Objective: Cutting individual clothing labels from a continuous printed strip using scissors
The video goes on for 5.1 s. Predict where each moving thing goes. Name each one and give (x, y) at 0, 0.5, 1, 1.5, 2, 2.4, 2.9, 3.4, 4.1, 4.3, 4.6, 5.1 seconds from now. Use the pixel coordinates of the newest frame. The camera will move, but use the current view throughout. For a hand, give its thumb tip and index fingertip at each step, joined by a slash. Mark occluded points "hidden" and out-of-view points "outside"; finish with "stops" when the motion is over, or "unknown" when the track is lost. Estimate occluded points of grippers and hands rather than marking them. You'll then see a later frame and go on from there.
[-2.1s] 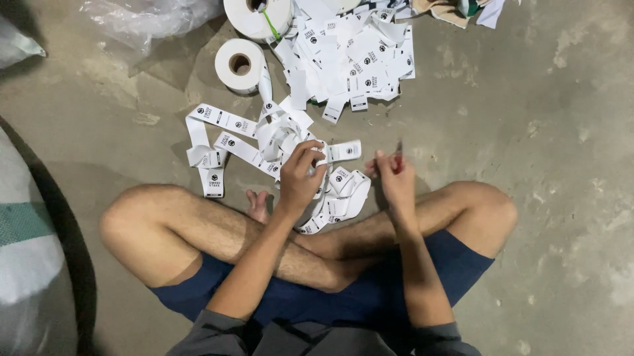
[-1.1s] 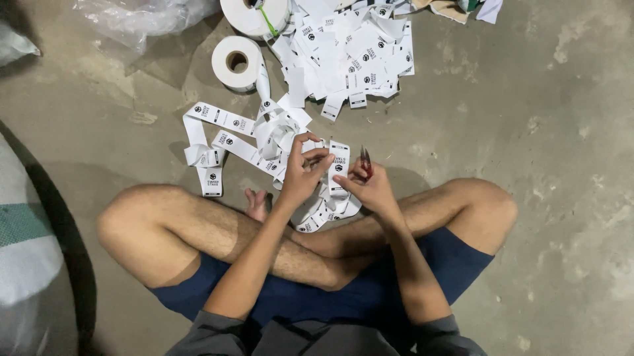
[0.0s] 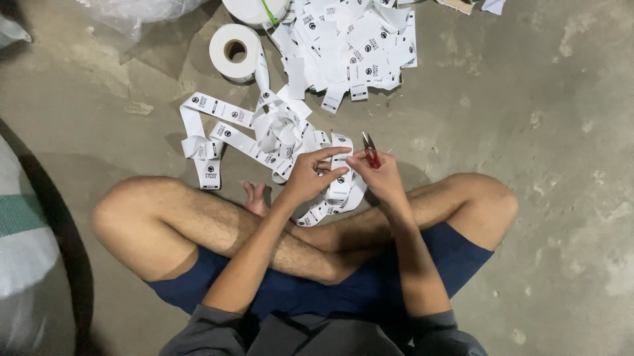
red thread snips: (371, 151) (363, 166) (361, 171) (358, 173) (357, 175) (357, 175) (359, 173) (358, 174) stops
left hand: (345, 173)/(347, 150) (344, 176)/(345, 147) (347, 179)/(350, 149) (347, 181)/(352, 154) (348, 185)/(354, 157) (348, 187)/(355, 156) (347, 182)/(352, 153) (350, 184)/(357, 156) stops
right hand: (344, 157)/(350, 161) (362, 165)/(355, 163) (360, 172)/(354, 168) (356, 175)/(350, 168) (356, 177)/(349, 171) (354, 178)/(347, 173) (361, 176)/(354, 171) (357, 176)/(350, 170) stops

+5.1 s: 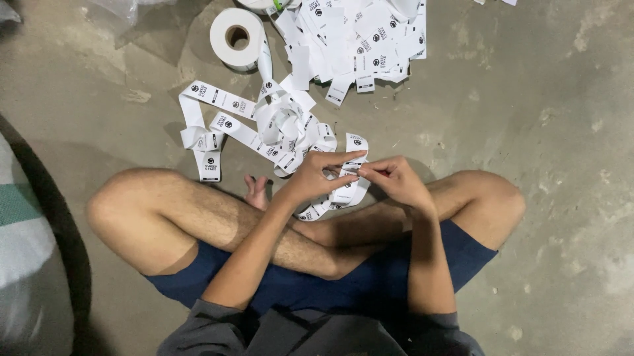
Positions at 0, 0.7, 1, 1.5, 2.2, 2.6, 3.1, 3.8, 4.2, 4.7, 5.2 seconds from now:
red thread snips: (360, 172) (399, 138) (397, 114) (383, 112) (411, 150) (400, 147) (401, 147) (386, 175) stops
long white printed label strip: (344, 190) (346, 187) (345, 184) (343, 170) (358, 174) (358, 176) (351, 175) (350, 178) (350, 180) (352, 185) (351, 186)
cut white clothing label: (356, 149) (356, 143) (365, 129) (380, 60) stops
left hand: (359, 180)/(367, 151) (358, 179)/(369, 147) (359, 178)/(366, 151) (345, 151)/(343, 141) (359, 173)/(356, 177) (357, 172)/(352, 151) (358, 171)/(363, 152) (358, 176)/(361, 152) (355, 169)/(359, 152) (361, 178)/(366, 158) (362, 179)/(367, 159)
right hand: (360, 173)/(352, 168) (383, 139)/(370, 146) (376, 120)/(378, 128) (380, 110)/(368, 130) (377, 142)/(400, 168) (366, 143)/(392, 165) (383, 138)/(391, 162) (376, 175)/(376, 166) (375, 173)/(376, 167) (371, 176)/(372, 172) (370, 176)/(370, 174)

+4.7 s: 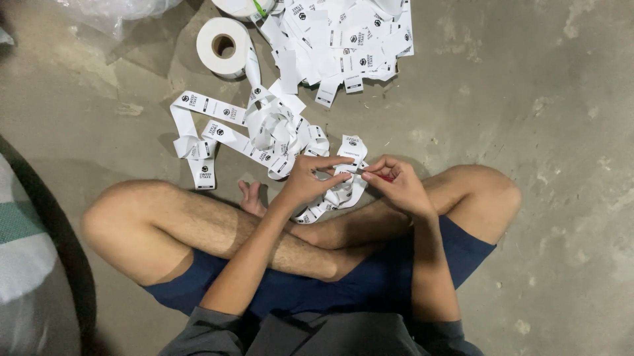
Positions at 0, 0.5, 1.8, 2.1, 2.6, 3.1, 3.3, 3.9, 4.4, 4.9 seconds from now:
red thread snips: (376, 175) (373, 174) (373, 175) (371, 175) (371, 176) (370, 177) (370, 176) (391, 167) (389, 78) (378, 136)
cut white clothing label: hidden hidden hidden hidden hidden (355, 156) (355, 156) (339, 141) (360, 89) (354, 74)
left hand: (351, 178)/(355, 158) (352, 179)/(355, 159) (354, 184)/(357, 163) (355, 182)/(358, 163) (354, 183)/(356, 164) (353, 183)/(357, 163) (354, 183)/(358, 162) (342, 170)/(343, 143) (344, 164)/(341, 135) (340, 159)/(333, 130)
right hand: (363, 175)/(363, 171) (361, 176)/(361, 173) (362, 178)/(362, 177) (360, 177)/(362, 176) (360, 176)/(361, 177) (359, 178)/(361, 178) (359, 177)/(361, 178) (381, 161)/(380, 153) (372, 80)/(373, 95) (361, 136)/(362, 148)

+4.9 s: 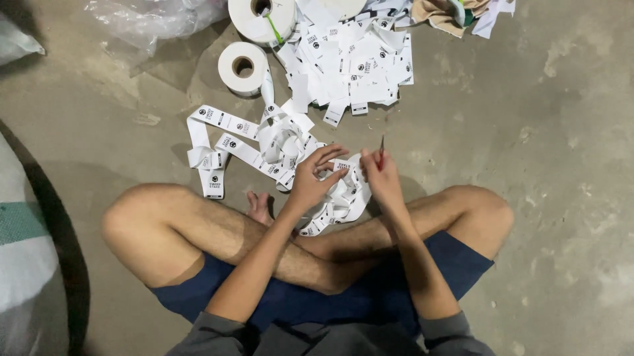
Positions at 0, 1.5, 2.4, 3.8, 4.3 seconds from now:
red thread snips: (381, 153) (377, 177) (388, 169) (384, 172) (393, 170)
long white printed label strip: (342, 188) (343, 189) (355, 190) (346, 185) (351, 188)
left hand: (346, 173)/(342, 145) (347, 170)/(350, 169) (358, 193)/(366, 190) (346, 184)/(349, 149) (350, 183)/(341, 146)
right hand: (366, 152)/(366, 164) (353, 176)/(373, 182) (362, 165)/(377, 179) (348, 175)/(376, 184) (360, 168)/(386, 181)

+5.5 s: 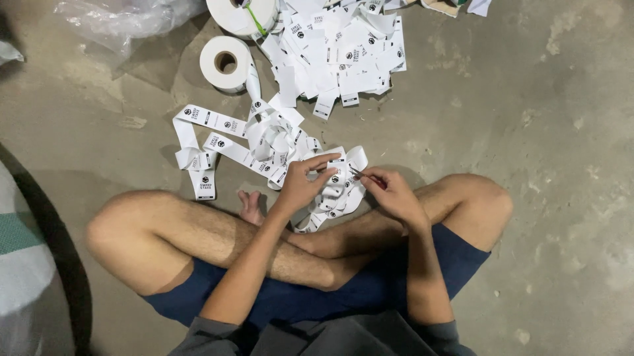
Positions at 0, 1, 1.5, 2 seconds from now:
left hand: (337, 171)/(341, 153) (344, 191)/(352, 173) stops
right hand: (361, 177)/(355, 177) (359, 189)/(360, 181) stops

